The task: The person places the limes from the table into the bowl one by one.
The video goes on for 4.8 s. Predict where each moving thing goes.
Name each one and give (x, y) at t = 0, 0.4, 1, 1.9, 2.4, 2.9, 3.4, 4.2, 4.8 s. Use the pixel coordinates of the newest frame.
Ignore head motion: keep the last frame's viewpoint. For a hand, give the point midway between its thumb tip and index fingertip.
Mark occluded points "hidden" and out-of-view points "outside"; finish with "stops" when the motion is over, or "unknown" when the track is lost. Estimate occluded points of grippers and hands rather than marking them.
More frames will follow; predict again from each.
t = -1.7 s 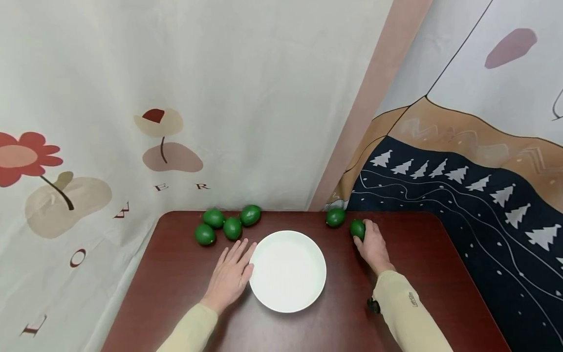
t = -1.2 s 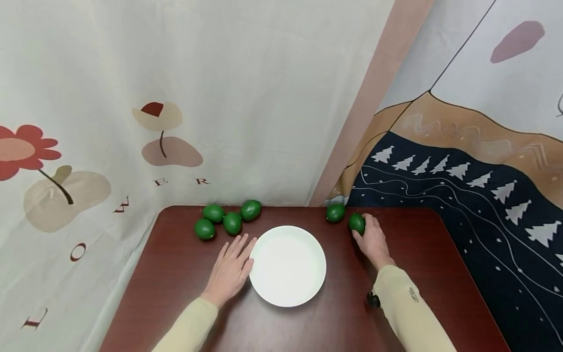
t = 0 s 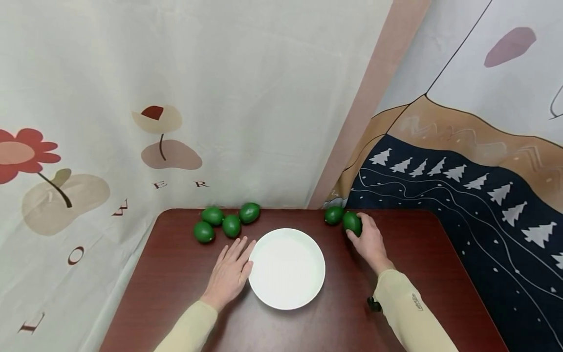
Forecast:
green lime: (352, 224) (349, 225) (339, 229) (323, 237) (314, 242) (308, 247) (302, 252) (298, 257) (298, 260)
right hand: (346, 223) (343, 223) (332, 228) (316, 238) (307, 243) (300, 249) (293, 254) (289, 261) (288, 263)

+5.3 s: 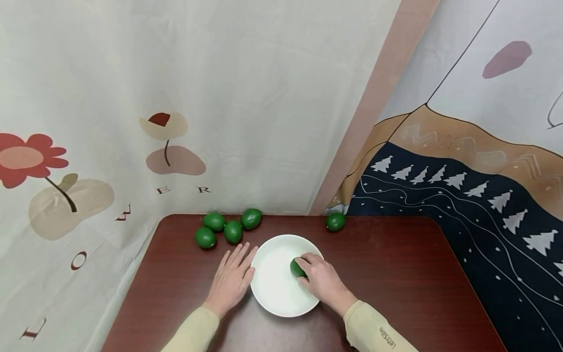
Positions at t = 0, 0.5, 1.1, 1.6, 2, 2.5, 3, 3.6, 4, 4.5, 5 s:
right hand: (289, 270) (290, 269) (293, 265) (306, 250) (313, 243) (319, 236) (326, 232) (328, 230) (328, 229) (326, 226) (324, 224)

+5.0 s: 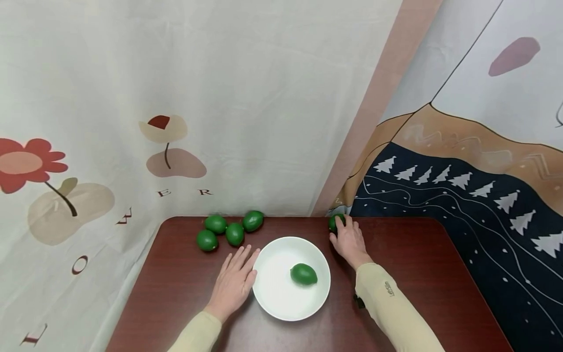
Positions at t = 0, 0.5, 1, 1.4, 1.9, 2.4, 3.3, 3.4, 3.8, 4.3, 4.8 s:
green lime: (337, 223) (337, 223) (337, 224) (337, 225) (338, 227) (339, 232) (340, 238) (341, 239) (342, 240) (339, 241) (335, 241)
right hand: (327, 225) (326, 224) (327, 226) (328, 228) (329, 229) (331, 233) (334, 238) (333, 238) (334, 240) (331, 241) (327, 241)

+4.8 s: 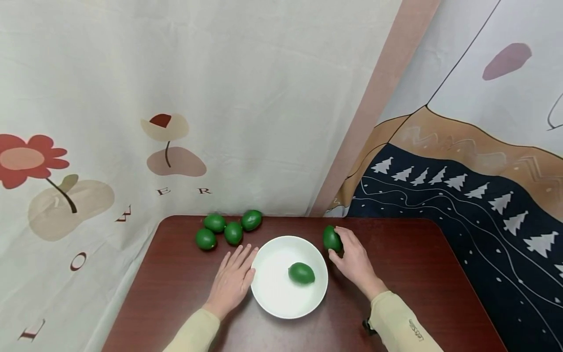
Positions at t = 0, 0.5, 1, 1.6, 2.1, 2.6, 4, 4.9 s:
green lime: (333, 240) (329, 239) (324, 241) (317, 246) (310, 248) (304, 249) (290, 254) (285, 255)
right hand: (325, 241) (321, 242) (316, 243) (310, 248) (303, 250) (296, 253) (282, 257) (276, 257)

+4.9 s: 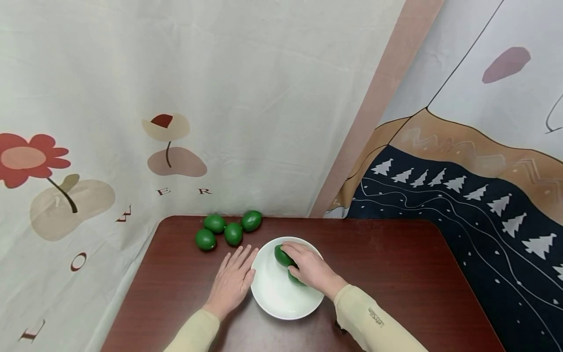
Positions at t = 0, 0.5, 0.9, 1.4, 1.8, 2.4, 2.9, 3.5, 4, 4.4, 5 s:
right hand: (277, 258) (274, 258) (274, 260) (276, 261) (277, 262) (283, 258) (291, 255) (304, 255) (311, 262) (314, 266) (316, 270)

